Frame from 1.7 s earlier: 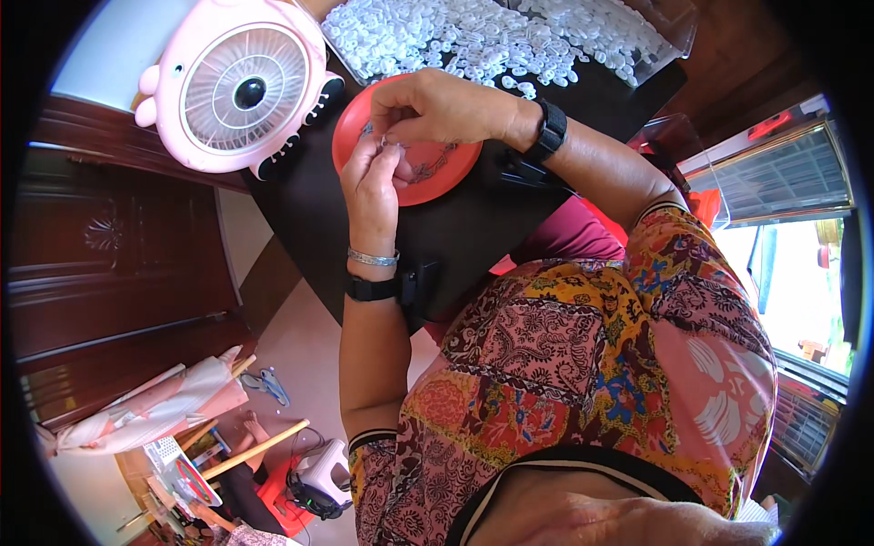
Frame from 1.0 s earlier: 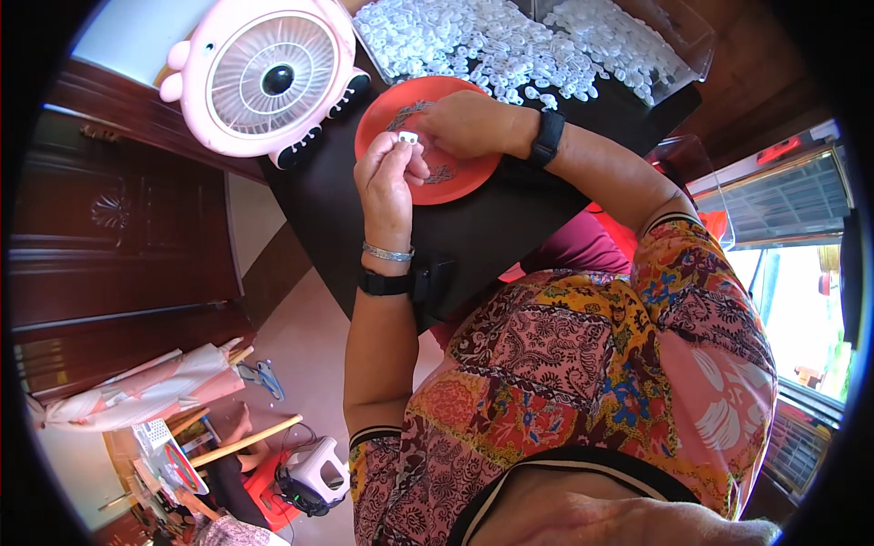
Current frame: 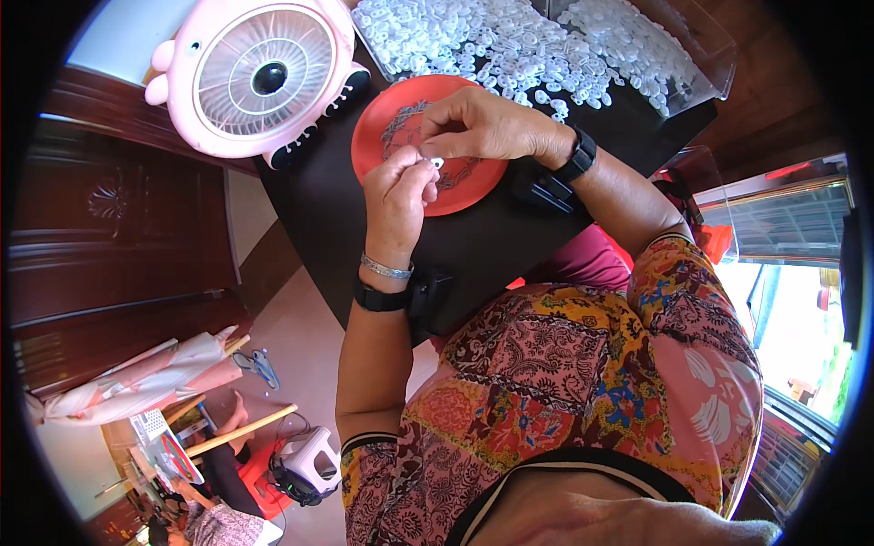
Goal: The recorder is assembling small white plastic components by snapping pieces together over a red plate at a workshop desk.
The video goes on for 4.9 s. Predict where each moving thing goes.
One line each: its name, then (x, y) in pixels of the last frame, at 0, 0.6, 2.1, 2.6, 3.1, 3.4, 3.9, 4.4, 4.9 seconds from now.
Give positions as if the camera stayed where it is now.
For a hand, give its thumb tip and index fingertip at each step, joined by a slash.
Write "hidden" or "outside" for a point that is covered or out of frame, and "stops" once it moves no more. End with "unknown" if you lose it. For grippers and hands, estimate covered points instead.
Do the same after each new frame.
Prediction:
small white plastic piece: (434, 162) (410, 147) (410, 154) (416, 155) stops
right hand: (427, 150)/(434, 150) (412, 134)/(415, 140) (425, 131)/(414, 130) (416, 141)/(417, 151) (417, 144)/(423, 154) (417, 150)/(425, 158) (416, 152)/(425, 151) (485, 72)/(484, 67) (457, 78)/(444, 74)

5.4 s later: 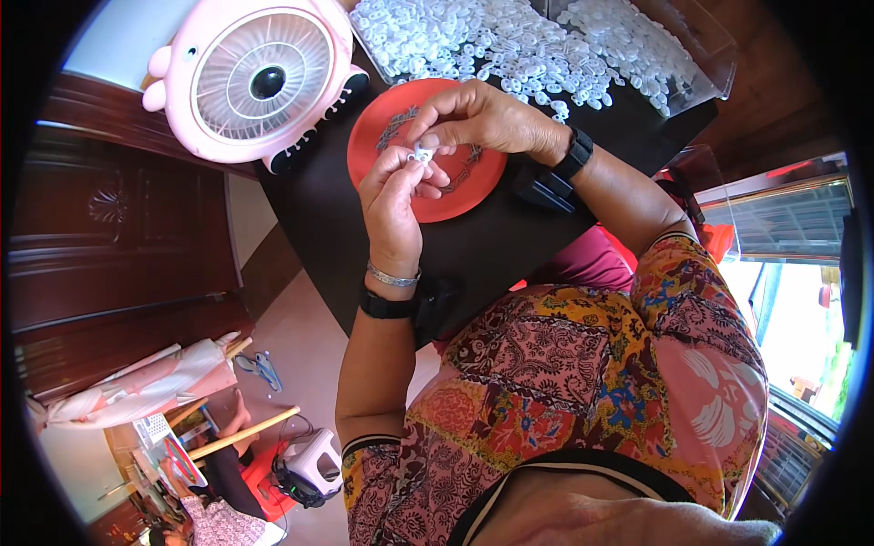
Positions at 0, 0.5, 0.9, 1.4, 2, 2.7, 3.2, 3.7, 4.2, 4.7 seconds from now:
left hand: (412, 160)/(426, 171) (392, 158)/(409, 162) (395, 158)/(412, 160) (413, 159)/(425, 165) (417, 160)/(426, 169) (404, 156)/(422, 154) (395, 155)/(418, 154) (400, 156)/(424, 155) (395, 156)/(416, 155) (406, 149)/(427, 156)
right hand: (427, 144)/(410, 141) (430, 160)/(416, 154) (424, 155)/(417, 154) (421, 136)/(413, 133) (424, 141)/(411, 136) (428, 174)/(408, 153) (421, 176)/(410, 151) (425, 175)/(414, 160) (449, 110)/(447, 93) (532, 11)/(529, 1)

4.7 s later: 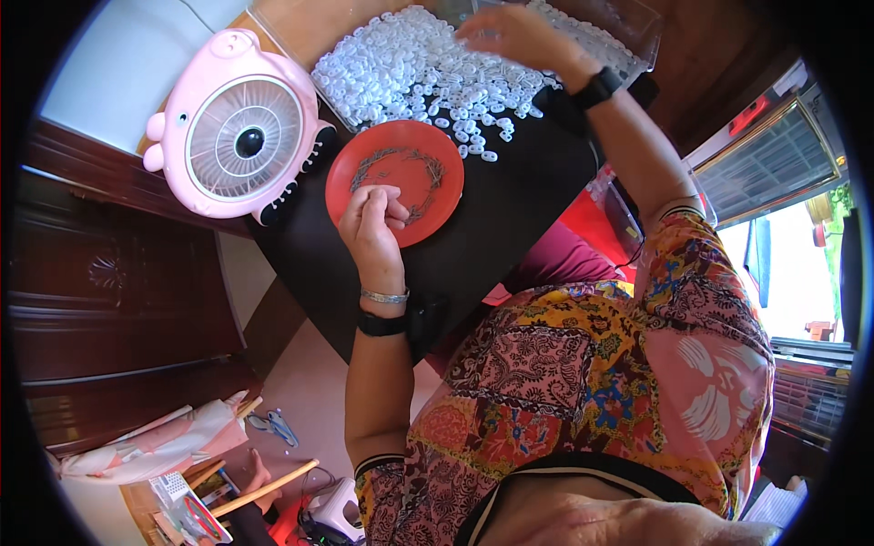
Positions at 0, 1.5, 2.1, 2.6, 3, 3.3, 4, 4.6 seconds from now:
small white plastic piece: hidden hidden hidden (388, 163) (354, 185) (354, 188) (347, 194) (354, 194)
right hand: (468, 42)/(464, 34) (440, 87)/(440, 85) (441, 86)/(443, 83) (387, 154)/(386, 157) (367, 188)/(364, 177) (374, 198)/(364, 181) (397, 190)/(389, 182) (410, 180)/(401, 174)

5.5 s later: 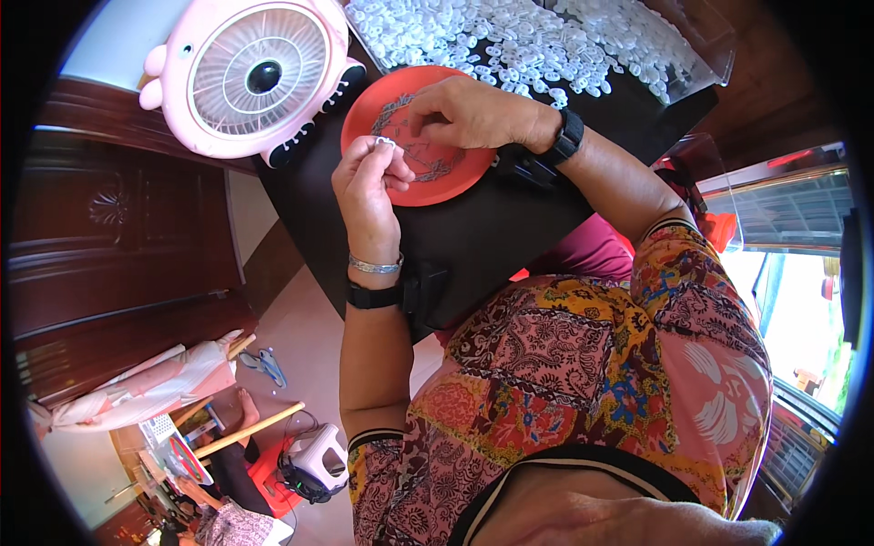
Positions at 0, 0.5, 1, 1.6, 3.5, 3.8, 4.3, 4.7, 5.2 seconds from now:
small white plastic piece: (385, 142) (399, 140) (407, 141) (390, 142) (403, 143) stops
left hand: (382, 144)/(396, 150) (395, 144)/(412, 154) (409, 146)/(407, 149) (386, 147)/(399, 150) (406, 148)/(411, 156) (405, 149)/(414, 160) (408, 149)/(419, 158) (407, 149)/(420, 163) (397, 148)/(411, 160)
right hand: (429, 136)/(417, 130) (400, 121)/(409, 137) (403, 131)/(399, 132) (400, 140)/(407, 150) (418, 135)/(419, 132) (418, 136)/(420, 132) (418, 143)/(419, 136) (425, 116)/(424, 111) (479, 64)/(482, 63)

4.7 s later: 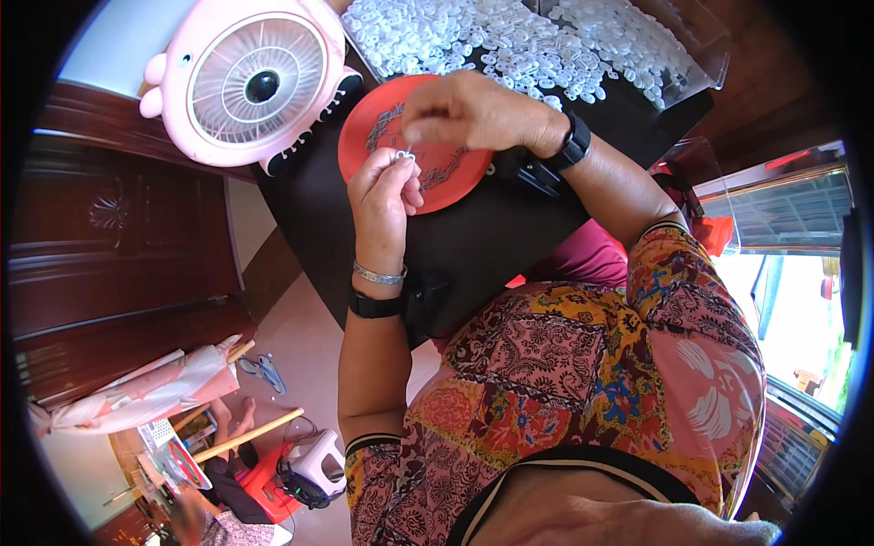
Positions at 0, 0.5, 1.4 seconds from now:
small white plastic piece: (404, 156) (399, 155) (383, 154)
thin metal pin: (408, 149) (402, 149) (385, 147)
left hand: (402, 157)/(415, 172) (393, 157)/(406, 169) (379, 158)/(398, 165)
right hand: (420, 126)/(419, 121) (474, 73)/(476, 71) (410, 147)/(393, 140)

